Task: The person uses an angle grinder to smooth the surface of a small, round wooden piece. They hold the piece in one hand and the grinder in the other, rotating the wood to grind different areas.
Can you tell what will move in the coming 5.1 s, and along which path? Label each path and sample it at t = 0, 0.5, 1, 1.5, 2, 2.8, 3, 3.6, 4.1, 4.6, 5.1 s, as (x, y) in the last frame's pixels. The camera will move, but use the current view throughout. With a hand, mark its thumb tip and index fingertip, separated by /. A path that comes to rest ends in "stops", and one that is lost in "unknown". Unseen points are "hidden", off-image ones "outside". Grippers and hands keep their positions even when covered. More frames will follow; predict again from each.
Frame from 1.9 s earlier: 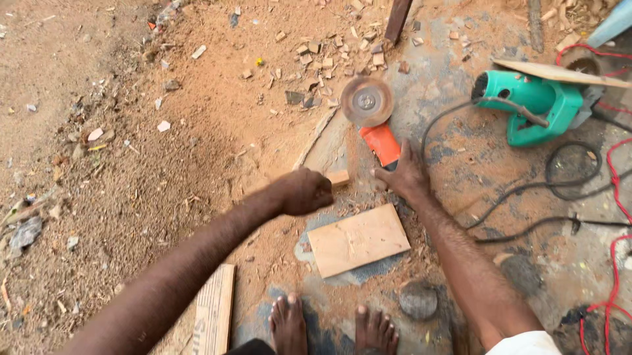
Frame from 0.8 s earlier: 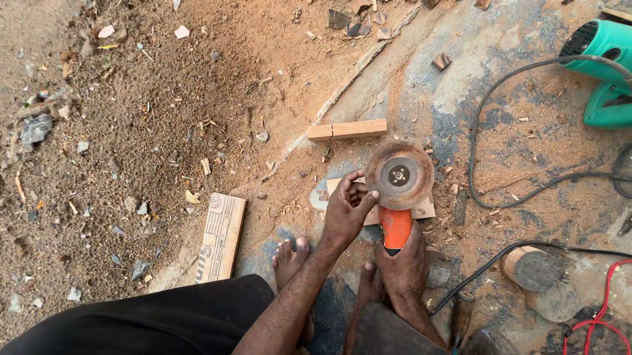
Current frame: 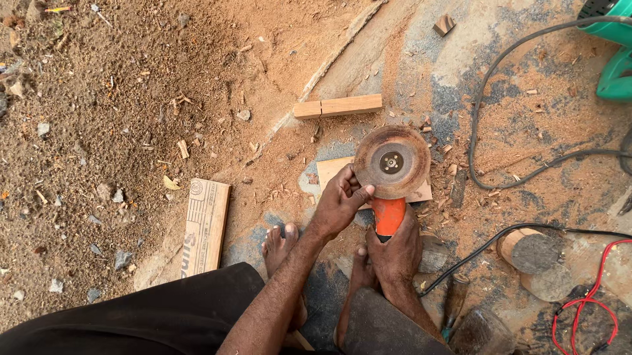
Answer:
orange angle grinder: (389, 207) (385, 205) (383, 207) (357, 169) (358, 131) (409, 110) (403, 113) (364, 131) (333, 130) (334, 118) (336, 121)
left hand: (381, 185)/(380, 165) (351, 164)/(364, 163) (351, 193)/(360, 167) (370, 185)/(361, 159) (350, 158)/(350, 130) (383, 204)/(377, 192) (385, 208)/(378, 200) (343, 211)/(329, 192) (352, 159)/(343, 141) (355, 125)/(347, 114) (359, 132)/(345, 118)
right hand: (370, 227)/(408, 201) (365, 226)/(405, 195) (364, 227)/(403, 194) (339, 208)/(356, 170) (348, 171)/(352, 126) (375, 128)/(414, 95) (372, 130)/(407, 101) (347, 149)/(392, 99) (315, 156)/(343, 106) (312, 173)/(357, 122) (306, 171)/(356, 129)

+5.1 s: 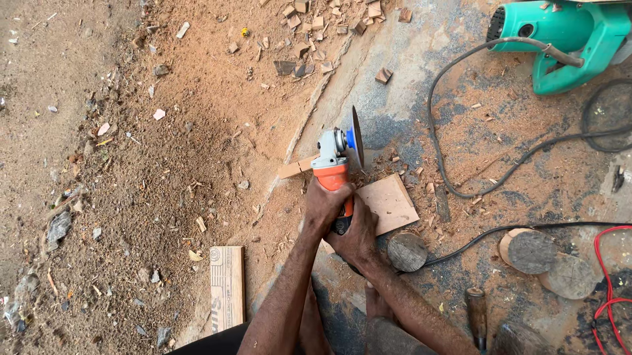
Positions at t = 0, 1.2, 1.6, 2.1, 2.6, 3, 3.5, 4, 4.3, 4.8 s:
orange angle grinder: (332, 178) (325, 184) (327, 186) (326, 185) (331, 185) (334, 183) (340, 182) (342, 180) (344, 178) (345, 174)
round wooden piece: (528, 250) (528, 250) (528, 250) (528, 250) (540, 240) (406, 158) (387, 146) (389, 138) (391, 149) (391, 146)
right hand: (316, 227)/(350, 181) (315, 233)/(344, 190) (319, 235)/(347, 193) (482, 256)/(538, 241) (507, 251)/(555, 230) (409, 164)/(421, 147) (395, 142)/(403, 128) (400, 142)/(415, 132) (402, 154)/(415, 136) (404, 144)/(409, 133)

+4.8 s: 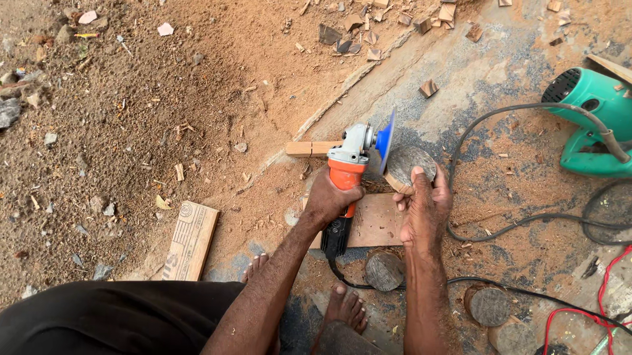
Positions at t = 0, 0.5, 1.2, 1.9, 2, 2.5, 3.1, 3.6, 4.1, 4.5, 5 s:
right hand: (417, 170)/(423, 159) (417, 164)/(437, 157) (418, 171)/(434, 158) (415, 166)/(432, 152) (414, 171)/(430, 155) (414, 161)/(435, 153) (415, 164)/(427, 146) (418, 170)/(429, 151) (421, 170)/(426, 148) (434, 161)/(437, 147) (416, 162)/(425, 147)

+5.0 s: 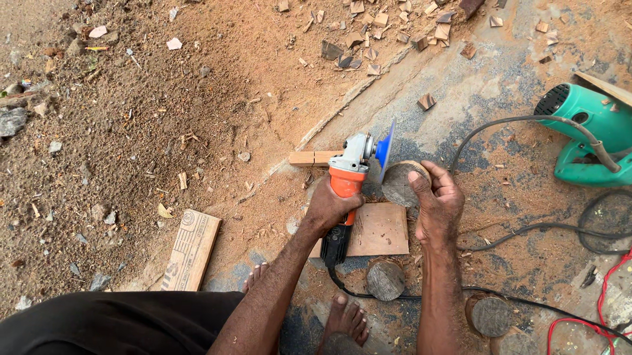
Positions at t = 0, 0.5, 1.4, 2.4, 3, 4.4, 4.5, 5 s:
round wooden piece: (405, 183) (406, 170) (429, 189) (407, 178) (413, 178) (413, 176) (416, 177) (411, 179)
right hand: (413, 175)/(422, 161) (418, 165)/(427, 156) (433, 195)/(448, 170) (411, 174)/(421, 153) (418, 171)/(426, 152) (420, 172)/(428, 159) (427, 175)/(430, 163) (417, 175)/(430, 162)

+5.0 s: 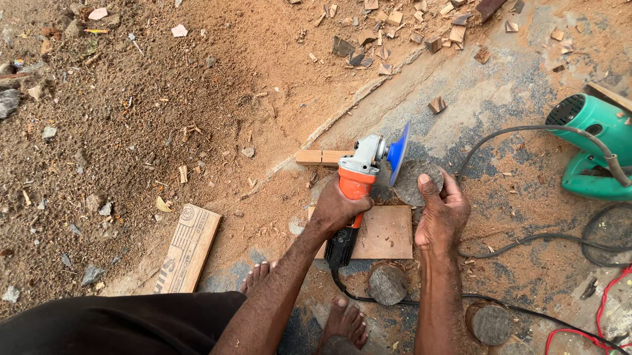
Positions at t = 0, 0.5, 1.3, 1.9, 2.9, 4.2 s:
right hand: (423, 180)/(436, 167) (424, 186)/(435, 172) (422, 175)/(432, 164) (426, 195)/(446, 171) (413, 182)/(428, 159) (421, 191)/(440, 167)

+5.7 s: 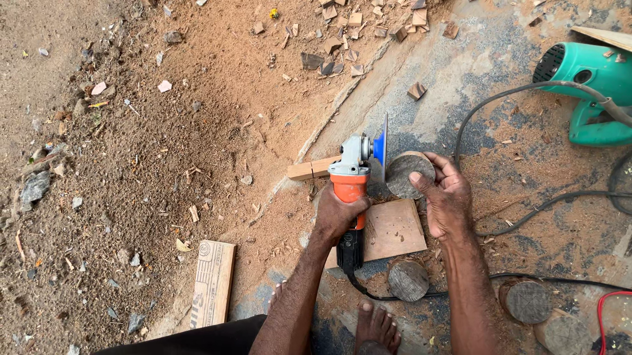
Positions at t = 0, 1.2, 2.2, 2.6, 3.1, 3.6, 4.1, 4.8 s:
orange angle grinder: (349, 187) (357, 178) (357, 179) (355, 180) (353, 181) (351, 184) (346, 188) (334, 192)
round wooden piece: (410, 175) (418, 164) (416, 170) (415, 167) (413, 164) (410, 174) (415, 177) (416, 180)
left hand: (368, 203)/(355, 188) (374, 196)/(361, 177) (376, 198)/(360, 176) (376, 199)/(361, 180) (373, 200)/(360, 181) (370, 202)/(357, 181) (365, 204)/(355, 187) (355, 206)/(341, 189)
right hand: (412, 177)/(423, 154) (423, 165)/(434, 144) (419, 169)/(427, 145) (418, 166)/(426, 143) (418, 160)/(429, 139) (413, 172)/(422, 151) (417, 174)/(416, 154) (420, 183)/(430, 157)

